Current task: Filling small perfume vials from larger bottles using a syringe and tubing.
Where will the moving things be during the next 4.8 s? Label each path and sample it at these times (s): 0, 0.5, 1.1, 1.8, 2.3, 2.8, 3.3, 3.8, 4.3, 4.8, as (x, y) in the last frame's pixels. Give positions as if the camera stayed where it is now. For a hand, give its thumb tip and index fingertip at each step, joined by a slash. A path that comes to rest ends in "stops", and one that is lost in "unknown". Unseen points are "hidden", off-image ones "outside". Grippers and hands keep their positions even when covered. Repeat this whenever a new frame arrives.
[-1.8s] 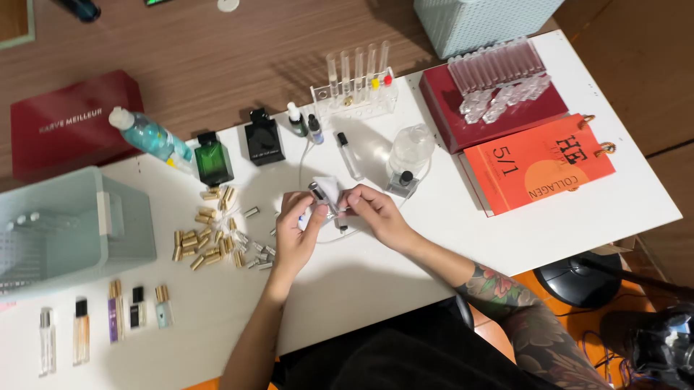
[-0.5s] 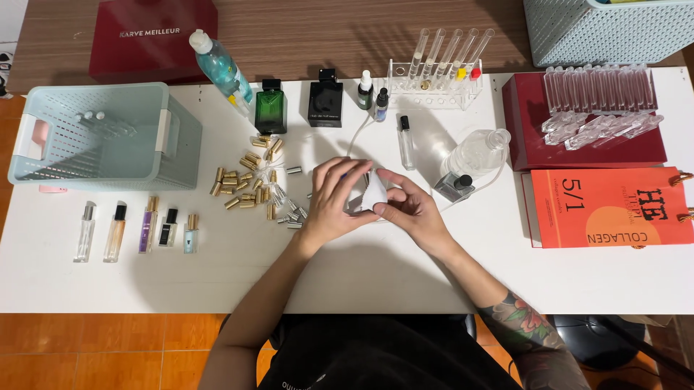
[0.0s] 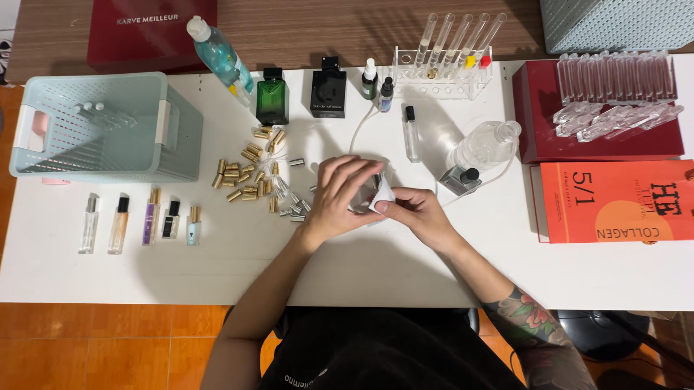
small clear glass vial with silver cap: (377, 186) (376, 184) (388, 208) (377, 193) (379, 182) (375, 188) (390, 209) (379, 202) (385, 206) (378, 204)
left hand: (387, 209)/(375, 165) (387, 212)/(374, 165) (395, 222)/(381, 175) (395, 222)/(378, 172) (394, 216)/(378, 166) (388, 207)/(380, 162) (393, 223)/(381, 178) (388, 220)/(378, 172) stops
right hand: (381, 208)/(375, 208) (384, 204)/(375, 199) (385, 205)/(378, 203) (384, 207)/(377, 208) (386, 202)/(379, 203) (386, 202)/(378, 191) (387, 203)/(379, 195) stops

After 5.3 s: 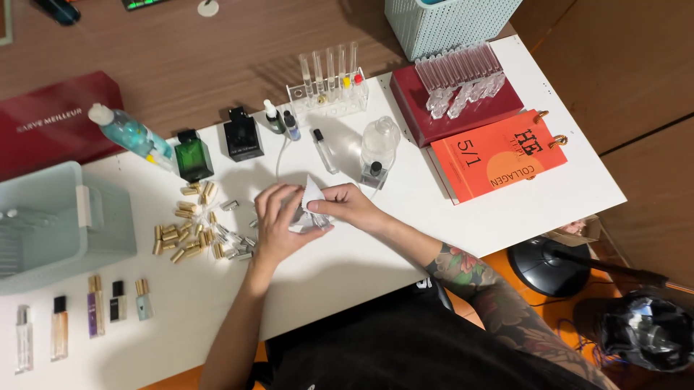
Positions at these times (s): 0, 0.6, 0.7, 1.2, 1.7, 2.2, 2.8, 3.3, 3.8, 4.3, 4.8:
small clear glass vial with silver cap: (319, 218) (321, 217) (302, 207) (301, 201) (299, 198) (297, 197) (323, 223) (323, 224) (321, 226) (315, 222) (299, 206)
left hand: (326, 225)/(301, 190) (334, 228)/(308, 195) (327, 221)/(298, 188) (322, 222)/(294, 189) (320, 222)/(290, 188) (320, 221)/(288, 183) (329, 237)/(302, 200) (334, 239)/(307, 203) (333, 240)/(303, 205) (328, 236)/(298, 200) (318, 228)/(291, 191)

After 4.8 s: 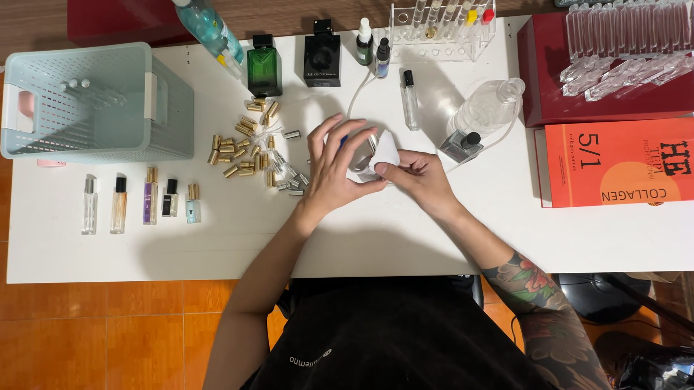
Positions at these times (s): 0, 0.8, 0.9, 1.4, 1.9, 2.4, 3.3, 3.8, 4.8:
small clear glass vial with silver cap: (372, 149) (392, 180) (382, 163) (377, 152) (369, 146) (373, 157) (373, 144) (384, 174) (373, 158)
left hand: (384, 179)/(371, 130) (393, 195)/(382, 149) (394, 191)/(377, 142) (389, 189)/(376, 140) (387, 181)/(364, 130) (381, 183)/(367, 137) (380, 176)/(364, 124) (386, 188)/(378, 144) (388, 186)/(366, 130)

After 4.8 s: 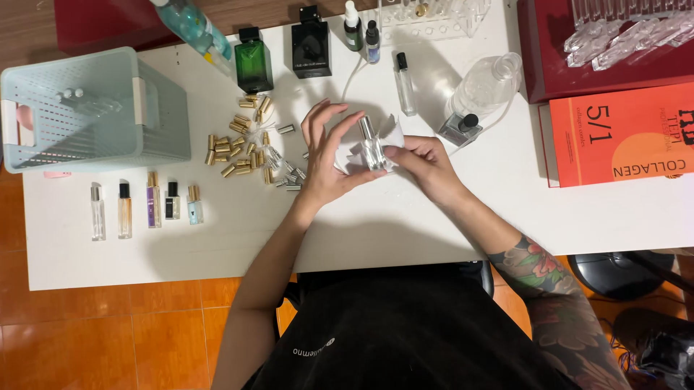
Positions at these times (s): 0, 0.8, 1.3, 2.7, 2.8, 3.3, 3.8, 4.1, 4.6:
small white wiping cloth: (390, 141) (385, 159) (376, 161) (375, 168) (378, 169) (381, 164) (389, 153) (391, 154) (383, 166)
left hand: (387, 173)/(360, 116) (384, 179)/(374, 132) (379, 176)/(370, 127) (376, 167)/(365, 124) (380, 176)/(374, 134) (389, 178)/(379, 134) (387, 188)/(363, 120) (391, 188)/(372, 119) (378, 178)/(366, 122)
right hand: (390, 152)/(381, 158) (381, 156)/(375, 131) (379, 160)/(374, 135) (376, 169)/(373, 139) (376, 165)/(375, 134) (383, 156)/(383, 129) (385, 152)/(383, 121) (410, 132)/(388, 121) (383, 161)/(379, 128)

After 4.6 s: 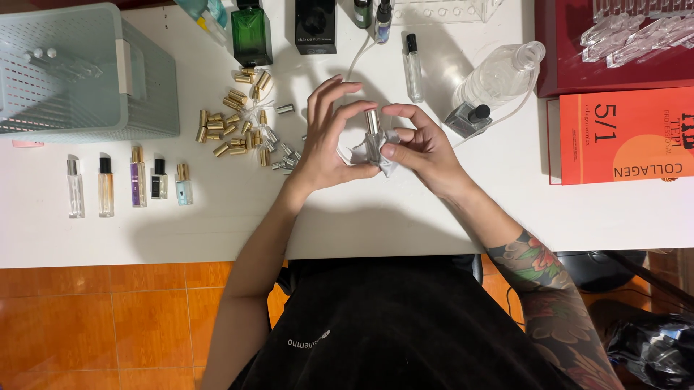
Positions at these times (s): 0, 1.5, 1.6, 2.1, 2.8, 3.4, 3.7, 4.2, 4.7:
small clear glass vial with silver cap: (374, 138) (393, 135) (395, 134) (408, 137) (405, 150) (396, 151) (386, 155) (383, 154) (392, 179)
small white wiping cloth: (386, 154) (413, 133) (414, 131) (412, 128) (412, 146) (404, 149) (388, 162) (388, 162) (388, 194)
left hand: (380, 167)/(372, 106) (386, 149)/(378, 137) (388, 153)/(374, 137) (387, 147)/(388, 154) (403, 171)/(389, 154) (389, 178)/(386, 163) (392, 170)/(369, 161) (386, 168)/(367, 166) (364, 178)/(361, 168)
right hand: (387, 149)/(383, 112) (414, 136)/(436, 112) (416, 133)/(431, 112) (435, 124)/(435, 100) (429, 135)/(430, 125) (409, 154)/(411, 129) (400, 149)/(402, 136) (392, 152)/(390, 136) (401, 174)/(384, 164)

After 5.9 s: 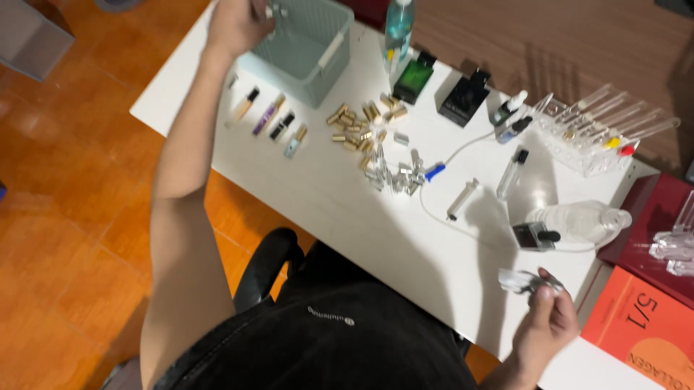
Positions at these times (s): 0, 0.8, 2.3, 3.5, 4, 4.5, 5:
small white wiping cloth: (527, 283) (589, 291) (578, 325) (578, 325) hidden hidden hidden
plastic syringe with black tip: (463, 199) (463, 199) (471, 228) (590, 240) (573, 238) (552, 234) (544, 235)
thin clear tubing with blue connector: (435, 171) (435, 171) (436, 250) (478, 224) (481, 221) stops
left hand: (267, 27)/(259, 18) (303, 18)/(299, 23) (486, 206)/(496, 197) (505, 198)/(514, 188) (508, 193)/(514, 184) (502, 189)/(507, 186) (487, 177)/(500, 186)
right hand: (544, 288)/(541, 281) (583, 300)/(592, 295) (469, 243)/(468, 225) (568, 241)/(603, 232) (562, 242)/(584, 227) (539, 240)/(564, 231) (531, 239)/(556, 232)

